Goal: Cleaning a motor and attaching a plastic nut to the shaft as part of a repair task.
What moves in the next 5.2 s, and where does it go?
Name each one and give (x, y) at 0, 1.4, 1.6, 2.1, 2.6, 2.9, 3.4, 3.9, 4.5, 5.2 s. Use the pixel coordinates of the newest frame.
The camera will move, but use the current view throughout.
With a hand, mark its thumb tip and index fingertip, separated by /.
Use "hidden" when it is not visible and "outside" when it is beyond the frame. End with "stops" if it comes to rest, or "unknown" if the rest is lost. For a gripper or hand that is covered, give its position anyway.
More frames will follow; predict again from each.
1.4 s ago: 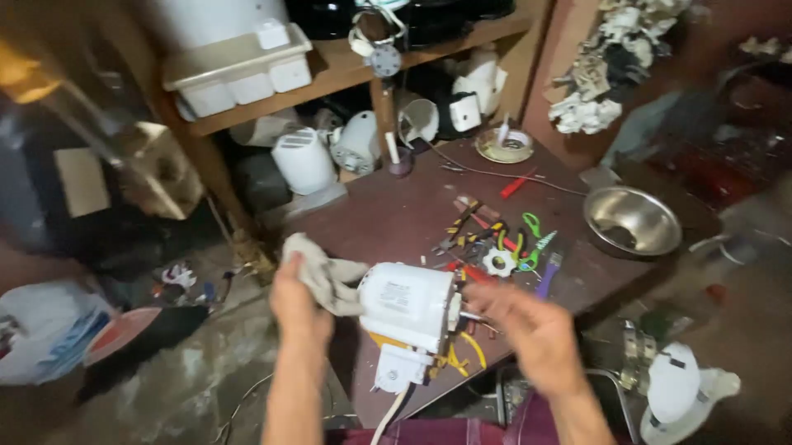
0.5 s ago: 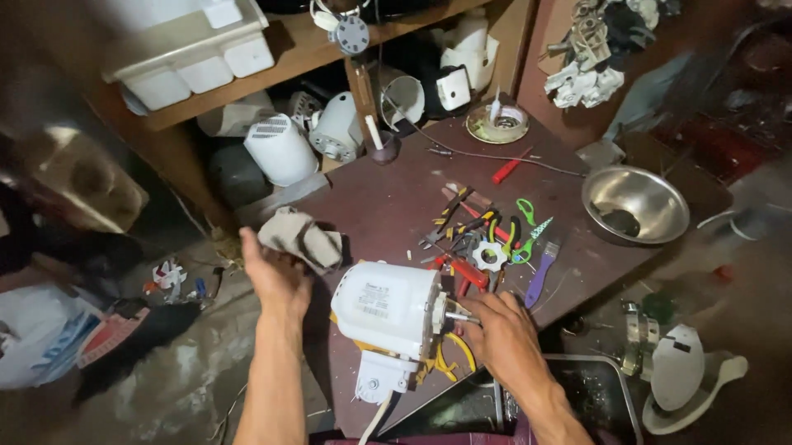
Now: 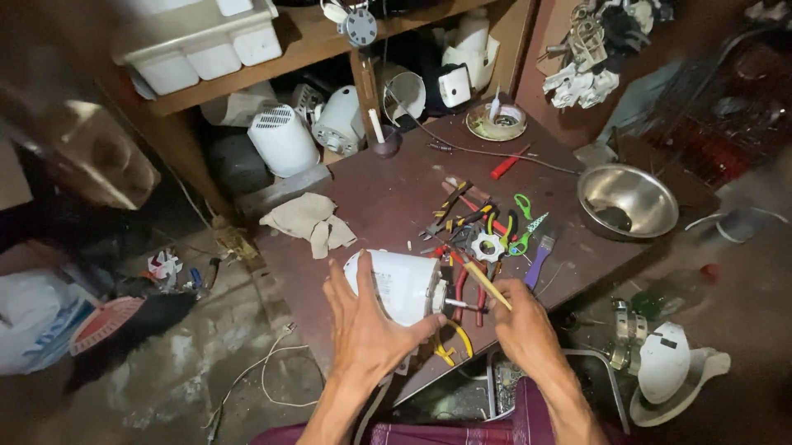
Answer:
white fan motor: (398, 290) (393, 300) (395, 307) (406, 317) (407, 322) (409, 324) (411, 325) (411, 326) (403, 324) (409, 320)
yellow utility knife: (486, 283) (451, 289) (456, 312) (442, 344) (442, 347) hidden hidden hidden (439, 345) (469, 331)
left hand: (442, 320)/(366, 254) (369, 320)/(374, 261) (401, 321)/(388, 272) (430, 347)/(393, 291) (432, 345)/(402, 292) (435, 347)/(403, 292) (435, 342)/(405, 297) (433, 339)/(404, 296) (430, 348)/(397, 294) (443, 353)/(404, 291)
right hand: (496, 308)/(491, 293) (453, 312)/(455, 273) (458, 326)/(448, 294) (456, 358)/(438, 326) (451, 358)/(434, 330) (454, 360)/(438, 332) (458, 361)/(441, 326) (457, 351)/(444, 317) (455, 352)/(437, 325) (481, 332)/(460, 313)

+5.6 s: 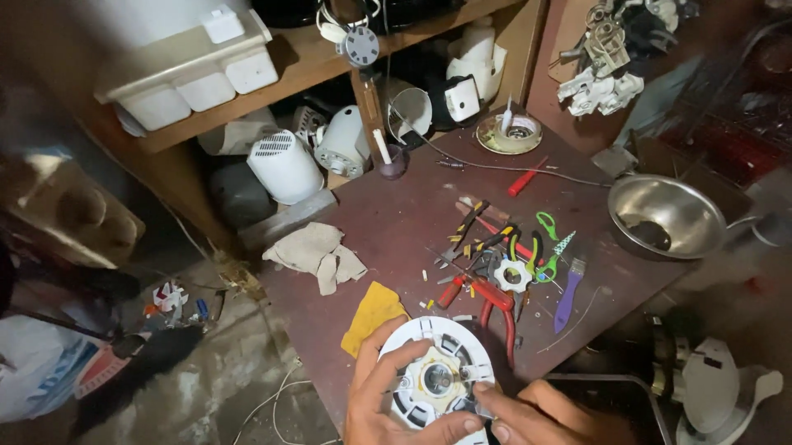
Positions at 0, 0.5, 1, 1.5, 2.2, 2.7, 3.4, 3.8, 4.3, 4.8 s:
white fan motor: (437, 377) (442, 387) (444, 389) (446, 395) (437, 392) (444, 394) (450, 406) (458, 396) (467, 395) (471, 396)
yellow utility knife: (493, 417) hidden hidden hidden hidden hidden hidden hidden (600, 345) (598, 341)
left hand: (478, 415)/(433, 346) (481, 420)/(438, 351) (480, 407)/(441, 361) (477, 417)/(448, 365) (467, 418)/(436, 364) (471, 419)/(443, 366) outside/(435, 391) (465, 428)/(462, 364) (474, 424)/(471, 363) (474, 426)/(473, 368)
right hand: (508, 417)/(480, 390) (506, 418)/(477, 393) (501, 412)/(475, 386) (505, 419)/(474, 382) (500, 411)/(477, 378) (497, 420)/(470, 388) (503, 410)/(478, 383) (521, 390)/(499, 380) (513, 366)/(490, 374) (507, 371)/(496, 379)

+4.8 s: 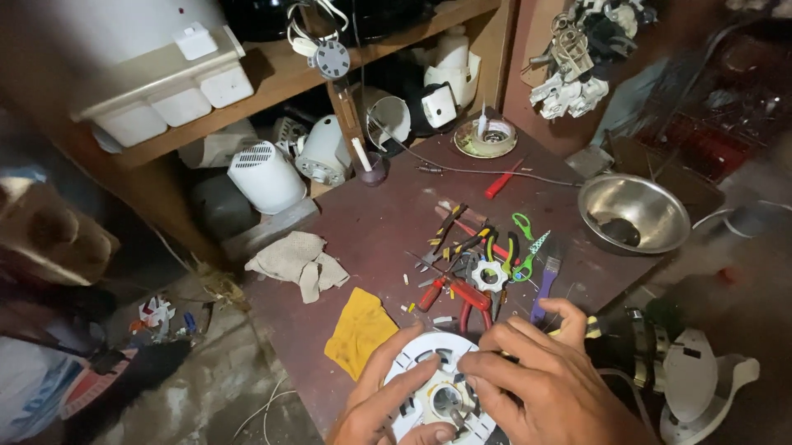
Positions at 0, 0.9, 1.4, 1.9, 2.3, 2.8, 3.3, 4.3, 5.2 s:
white fan motor: (442, 393) (446, 397) (442, 392) (438, 389) (439, 389) (431, 385) (427, 374) (423, 365) (424, 364)
yellow utility knife: (559, 334) (563, 334) (573, 345) (576, 353) (576, 356) (599, 363) (600, 397) hidden hidden
left hand: (446, 421)/(443, 366) (449, 422)/(446, 363) (448, 418)/(446, 364) (446, 412)/(441, 353) (445, 412)/(440, 355) (440, 404)/(427, 350) (440, 394)/(413, 342) (437, 388)/(403, 336) (439, 391)/(403, 336)
right hand: (476, 367)/(466, 375) (478, 372)/(468, 380) (490, 387)/(479, 394) (482, 374)/(473, 379) (482, 370)/(470, 370) (482, 382)/(474, 386) (473, 378)/(462, 366) (457, 384)/(448, 376) (466, 381)/(458, 369)

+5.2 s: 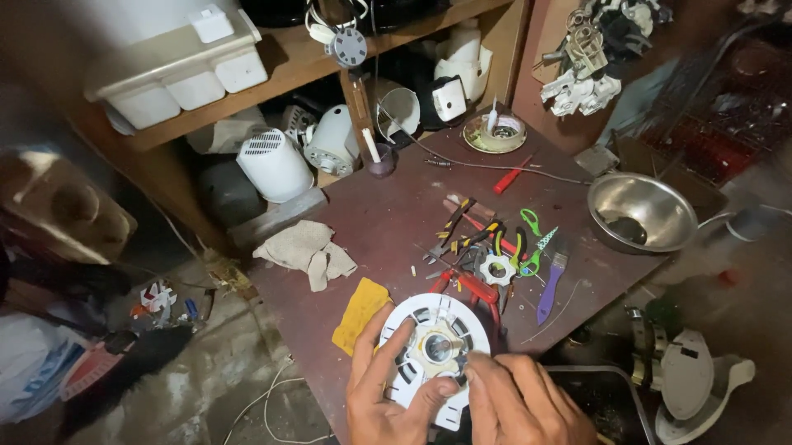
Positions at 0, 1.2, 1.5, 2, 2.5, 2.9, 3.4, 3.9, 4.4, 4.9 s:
white fan motor: (436, 352) (437, 352) (436, 353) (436, 352) (436, 347) (424, 348) (420, 339) (390, 322) (359, 332) (390, 348)
yellow utility knife: hidden (607, 425) (604, 423) (552, 383) (524, 361) (495, 386) (508, 347) (552, 316) hidden hidden
left hand: (451, 378)/(415, 324) (450, 380)/(415, 328) (453, 380)/(415, 330) (448, 379)/(414, 328) (381, 378)/(406, 330) (377, 373)/(381, 328) (410, 396)/(380, 283) (409, 352)/(338, 280) (398, 343)/(296, 335) (413, 383)/(342, 338)
right hand: (476, 370)/(468, 359) (478, 357)/(472, 351) (479, 364)/(469, 356) (477, 370)/(466, 373) (512, 362)/(506, 349) (466, 364)/(467, 338) (468, 361)/(460, 308) (513, 310)/(500, 289) (470, 349)/(483, 308) (447, 352)/(450, 310)

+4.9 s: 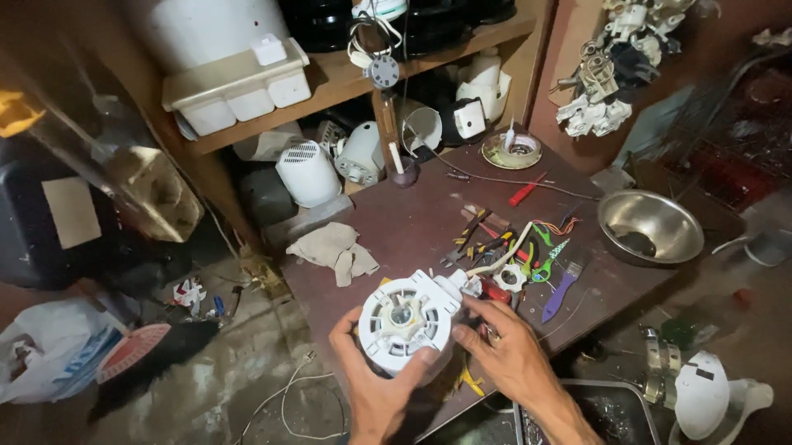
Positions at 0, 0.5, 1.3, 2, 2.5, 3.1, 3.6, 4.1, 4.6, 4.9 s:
white fan motor: (406, 324) (410, 330) (419, 332) (421, 332) (422, 330) (422, 331) (423, 331) (423, 332) (427, 330) (430, 330)
yellow utility knife: hidden hidden (564, 334) (567, 346) (573, 351) (571, 361) (571, 363) (573, 368) (575, 368) (580, 368)
left hand: (425, 352)/(364, 314) (386, 333)/(386, 308) (401, 337)/(403, 315) (403, 339)/(405, 316) (404, 338)/(406, 315) (404, 339)/(406, 315) (403, 340)/(405, 315) (408, 341)/(408, 316) (412, 341)/(409, 315) (416, 341)/(412, 315)
right hand: (457, 330)/(460, 297) (488, 306)/(480, 310) (439, 342)/(439, 319) (439, 344)/(442, 334) (445, 348)/(448, 325) (442, 342)/(447, 322) (441, 337)/(447, 322) (449, 343)/(454, 328) (451, 341)/(455, 326) (459, 345)/(460, 331)

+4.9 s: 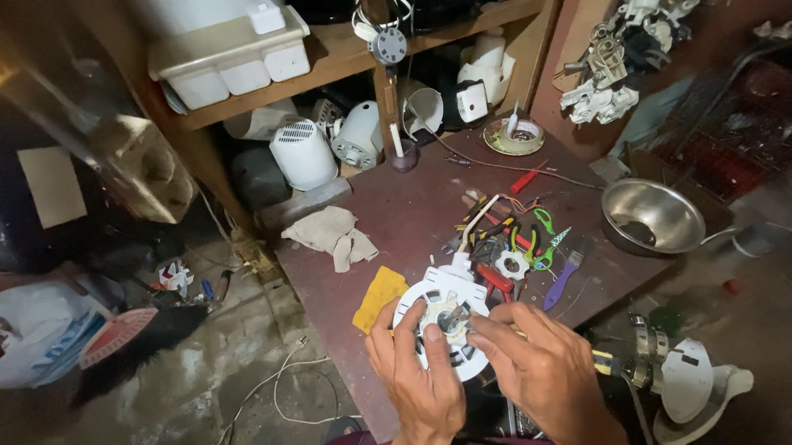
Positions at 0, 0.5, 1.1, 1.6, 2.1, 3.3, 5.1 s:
white fan motor: (443, 320) (454, 322) (454, 319) (453, 319) (459, 318) (447, 325) hidden
yellow utility knife: (600, 361) (526, 350) (532, 353) (526, 356) (612, 410) (508, 374) hidden
left hand: (429, 331)/(423, 305) (441, 340)/(429, 303) (442, 336)/(431, 301) (442, 337)/(429, 302) (456, 342)/(437, 308) (427, 338)/(414, 321) unknown
right hand: (473, 336)/(474, 322) (471, 348)/(483, 325) (473, 344)/(487, 321) (469, 343)/(480, 328) (483, 348)/(489, 332) (504, 330)/(494, 323) (477, 365)/(477, 358)

